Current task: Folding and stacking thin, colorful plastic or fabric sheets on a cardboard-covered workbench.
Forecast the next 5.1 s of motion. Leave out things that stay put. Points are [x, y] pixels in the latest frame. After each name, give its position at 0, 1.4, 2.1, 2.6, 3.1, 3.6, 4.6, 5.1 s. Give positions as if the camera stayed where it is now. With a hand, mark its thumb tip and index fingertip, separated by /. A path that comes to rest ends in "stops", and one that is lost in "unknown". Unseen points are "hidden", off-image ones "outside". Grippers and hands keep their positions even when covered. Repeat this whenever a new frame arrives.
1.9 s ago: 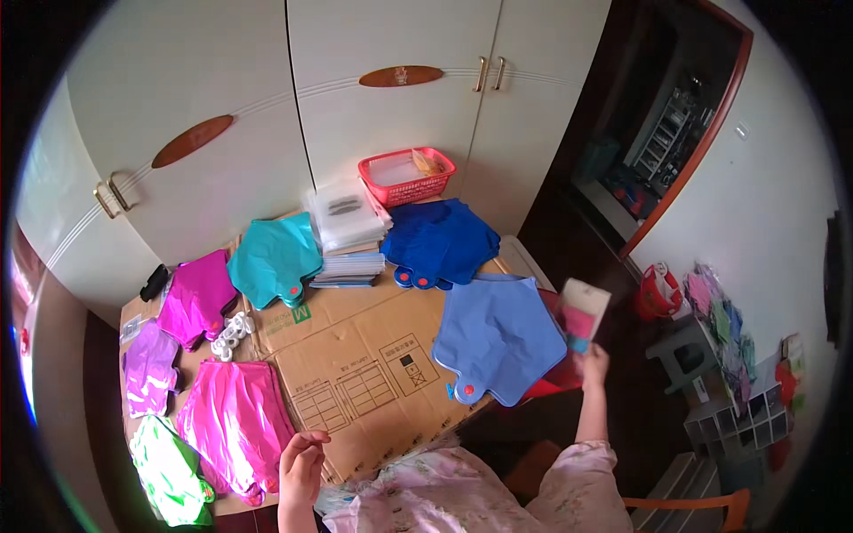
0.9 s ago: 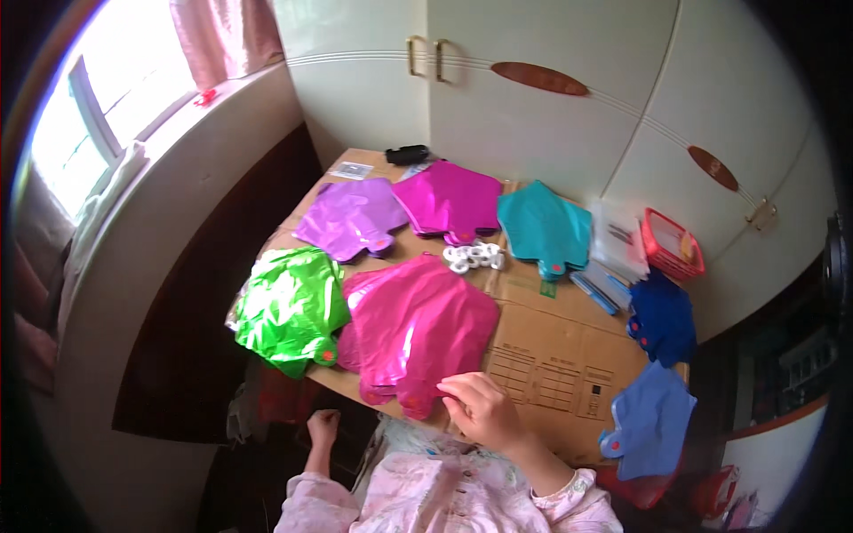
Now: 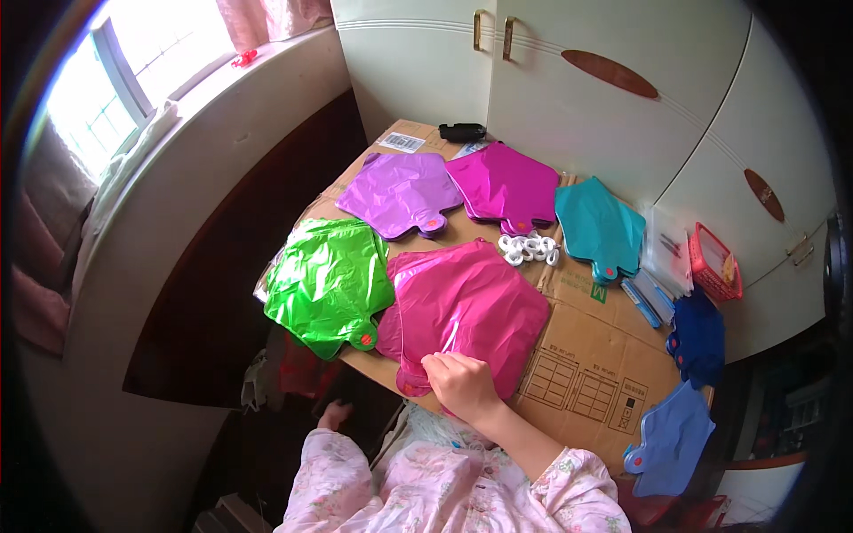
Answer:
pink foil balloon sheet: [464, 309] [586, 265] [651, 375] [646, 383] [686, 392] stops
light blue foil balloon sheet: [673, 440] [673, 440] [673, 440] [673, 440] [673, 440] [673, 440] [688, 442] [710, 491]
left hand: [344, 398]/[347, 400] [432, 385]/[433, 339] [509, 391]/[515, 369] [505, 383]/[517, 368] [589, 147]/[591, 131] [695, 292]/[690, 300] [628, 429]/[641, 429] [632, 437]/[644, 455]
right hand: [431, 369]/[432, 368] [654, 262]/[649, 262] [553, 419]/[561, 413] [530, 433]/[540, 423] [630, 431]/[645, 429] [636, 431]/[639, 437] [652, 435]/[652, 441] [739, 510]/[738, 511]

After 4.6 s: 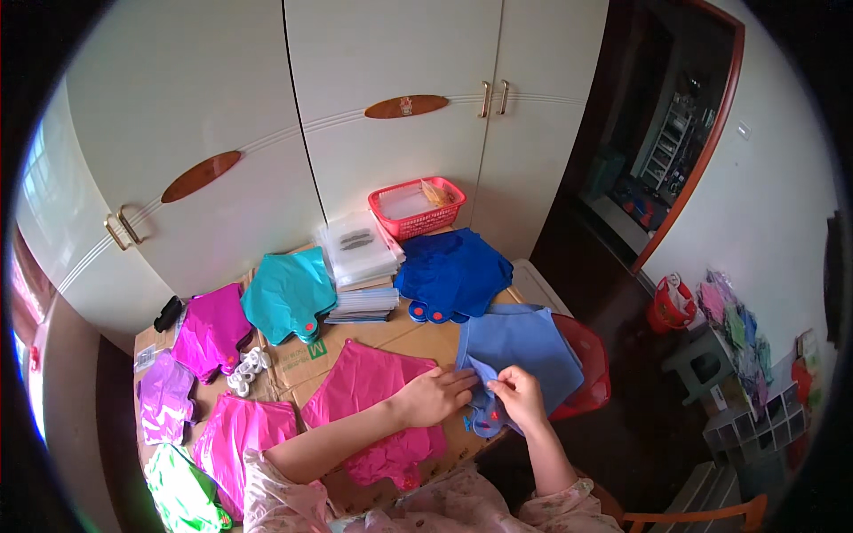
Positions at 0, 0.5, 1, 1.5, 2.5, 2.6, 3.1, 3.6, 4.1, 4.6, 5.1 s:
light blue foil balloon sheet: [522, 356] [617, 337] [479, 236] [456, 273] [469, 251] [474, 252] [453, 123] [265, 294] [238, 273] [255, 255] [251, 249]
dark blue foil balloon sheet: [453, 273] [453, 273] [453, 273] [447, 274] [436, 275] [463, 261] [440, 120] [223, 304] [235, 284] [250, 262] [239, 252]
left hand: [456, 404]/[469, 391] [468, 404]/[497, 403] [451, 401]/[469, 384] [397, 344]/[405, 330] [422, 317]/[424, 308] [424, 316]/[425, 309] [417, 313]/[418, 304] [240, 354]/[237, 351] [241, 361]/[239, 358] [250, 359]/[249, 350] [251, 361]/[248, 351]
right hand: [489, 382]/[496, 383] [669, 310]/[668, 313] [458, 274]/[456, 275] [411, 303]/[417, 301] [451, 265]/[456, 267] [487, 253]/[490, 252] [419, 150]/[407, 151] [292, 325]/[293, 327] [267, 305]/[265, 301] [291, 249]/[286, 252] [268, 298]/[274, 297]

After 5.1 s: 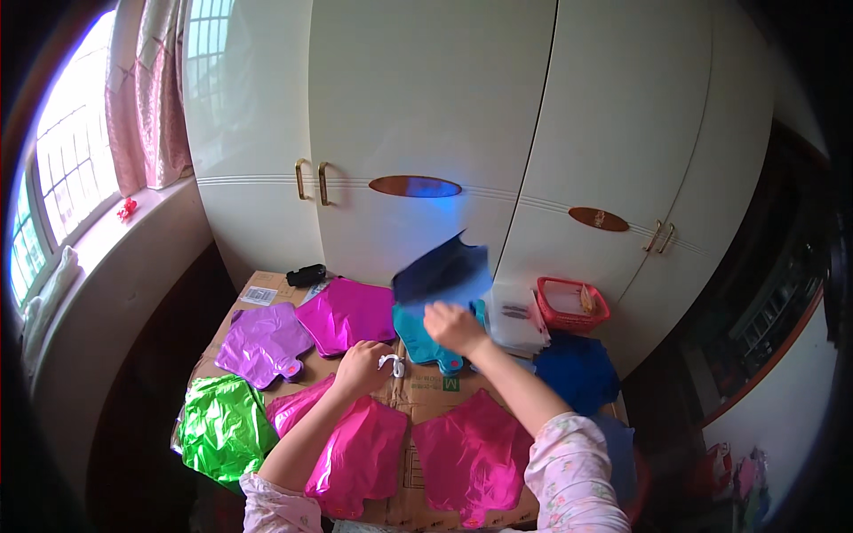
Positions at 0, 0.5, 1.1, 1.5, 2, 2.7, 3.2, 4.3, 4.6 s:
light blue foil balloon sheet: [444, 276] [422, 314] [428, 311] [427, 310] [431, 311] [372, 310] [330, 309] [351, 299] [337, 287]
dark blue foil balloon sheet: [435, 273] [378, 309] [391, 320] [391, 317] [386, 312] hidden hidden hidden hidden
teal foil balloon sheet: [420, 336] [420, 336] [420, 336] [420, 336] [486, 326] [424, 204] hidden [278, 303] [295, 263]
magenta foil balloon sheet: [346, 314] [346, 314] [346, 314] [346, 314] [346, 314] [346, 314] [346, 314] [323, 332] [338, 313]
left hand: [390, 364]/[390, 354] [395, 366]/[393, 359] [412, 355]/[410, 349] [413, 355]/[414, 350] [421, 364]/[420, 354] [418, 366]/[418, 357] [316, 362]/[314, 362] [334, 355]/[334, 348] [338, 358]/[349, 344]
right hand: [433, 322]/[439, 324] [423, 359]/[425, 357] [420, 349]/[429, 345] [420, 344]/[429, 343] [429, 344]/[431, 337] [468, 211]/[455, 202] [339, 349]/[343, 349] [346, 334]/[350, 335] [378, 292]/[379, 294]

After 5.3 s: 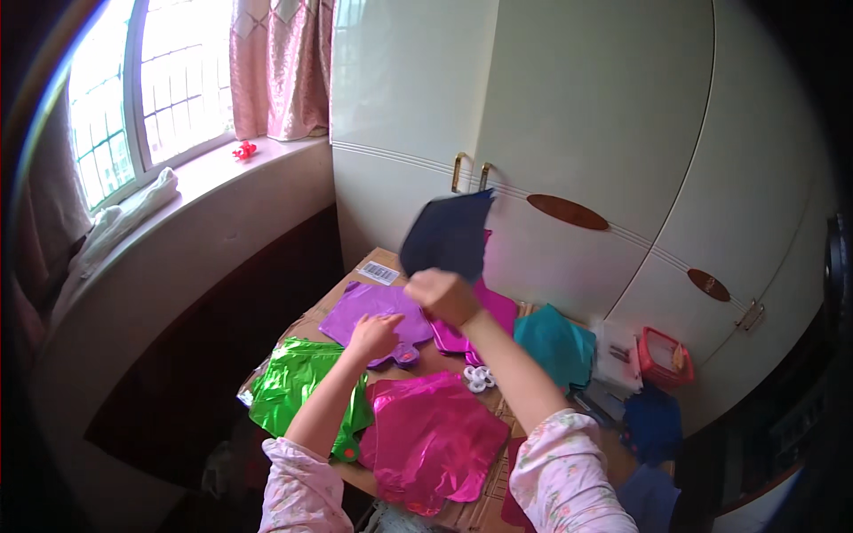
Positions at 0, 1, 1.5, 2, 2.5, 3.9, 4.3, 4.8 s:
light blue foil balloon sheet: [448, 237] [381, 316] [382, 316] [381, 315] [383, 314] [462, 191] [324, 371] [297, 391]
magenta foil balloon sheet: hidden [429, 322] hidden hidden hidden hidden [337, 385] [340, 408]
lavender foil balloon sheet: [373, 313] [373, 313] [373, 313] [373, 313] [333, 327] [416, 203] [286, 330] hidden
left hand: [393, 337]/[401, 319] [350, 356]/[346, 350] [357, 367]/[361, 357] [358, 367]/[363, 354] [360, 359]/[364, 348] [365, 361]/[339, 322] [311, 414]/[305, 390] [295, 409]/[291, 389]
right hand: [417, 296]/[416, 294] [373, 358]/[374, 355] [373, 356]/[375, 353] [374, 356]/[372, 351] [372, 355]/[375, 350] [446, 221]/[450, 216] [327, 417]/[332, 416] [325, 458]/[329, 455]

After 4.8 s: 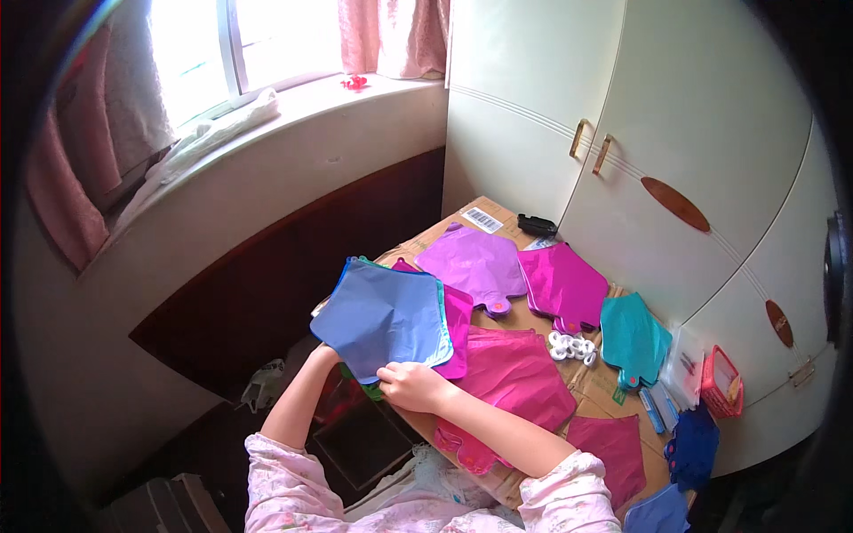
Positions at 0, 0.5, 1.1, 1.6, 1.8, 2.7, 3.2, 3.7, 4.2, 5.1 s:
light blue foil balloon sheet: [381, 317] [376, 323] [383, 318] hidden hidden [588, 462] [576, 476] [545, 488] [532, 488] [537, 488]
green foil balloon sheet: [365, 386] [365, 386] [392, 386] [463, 257] [586, 261] hidden hidden hidden hidden hidden
left hand: [369, 337]/[370, 316] [344, 370]/[335, 354] [359, 368]/[359, 361] [381, 371]/[352, 326] [375, 370]/[350, 328] [545, 480]/[552, 485] [538, 488]/[547, 477] [497, 500]/[505, 487] [458, 495]/[462, 493] [480, 524]/[489, 529]
right hand: [390, 391]/[394, 389] [383, 378]/[384, 371] [385, 369]/[388, 363] [479, 264]/[478, 263] [611, 264]/[608, 262] [543, 520]/[548, 519] [601, 509]/[632, 495] [595, 513]/[622, 499] [584, 508]/[605, 494] [590, 477]/[608, 460]

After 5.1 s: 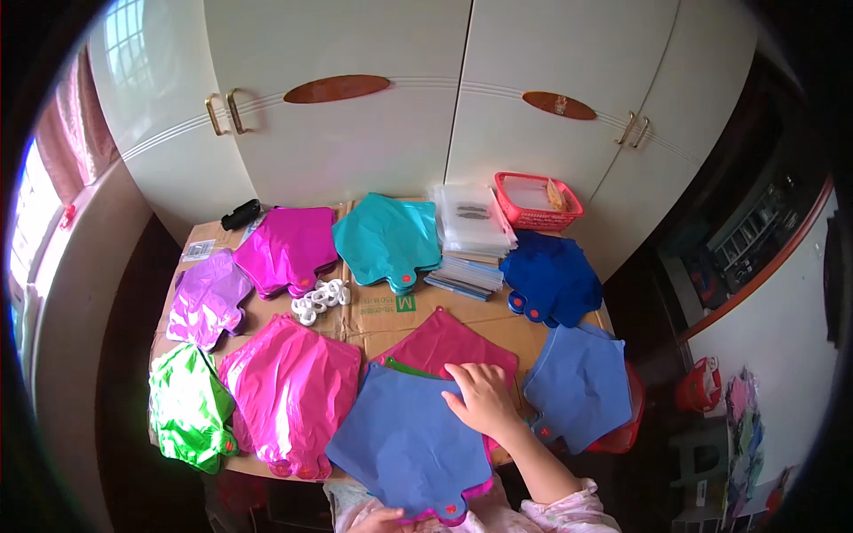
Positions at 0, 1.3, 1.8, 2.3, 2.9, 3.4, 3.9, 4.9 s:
light blue foil balloon sheet: [409, 440] [437, 392] [432, 416] [438, 421] [442, 437] [438, 430] [437, 427] [432, 373]
left hand: [399, 502]/[422, 494] [403, 470]/[408, 458] [448, 490]/[458, 479] [443, 481]/[448, 492] [438, 492]/[437, 505] [425, 479]/[449, 487] [416, 464]/[455, 483] [445, 436]/[459, 442]
right hand: [447, 393]/[449, 367] [464, 340]/[475, 323] [446, 374]/[460, 348] [447, 362]/[459, 342] [423, 349]/[428, 346] [430, 346]/[446, 352] [432, 349]/[439, 351] [431, 302]/[433, 301]

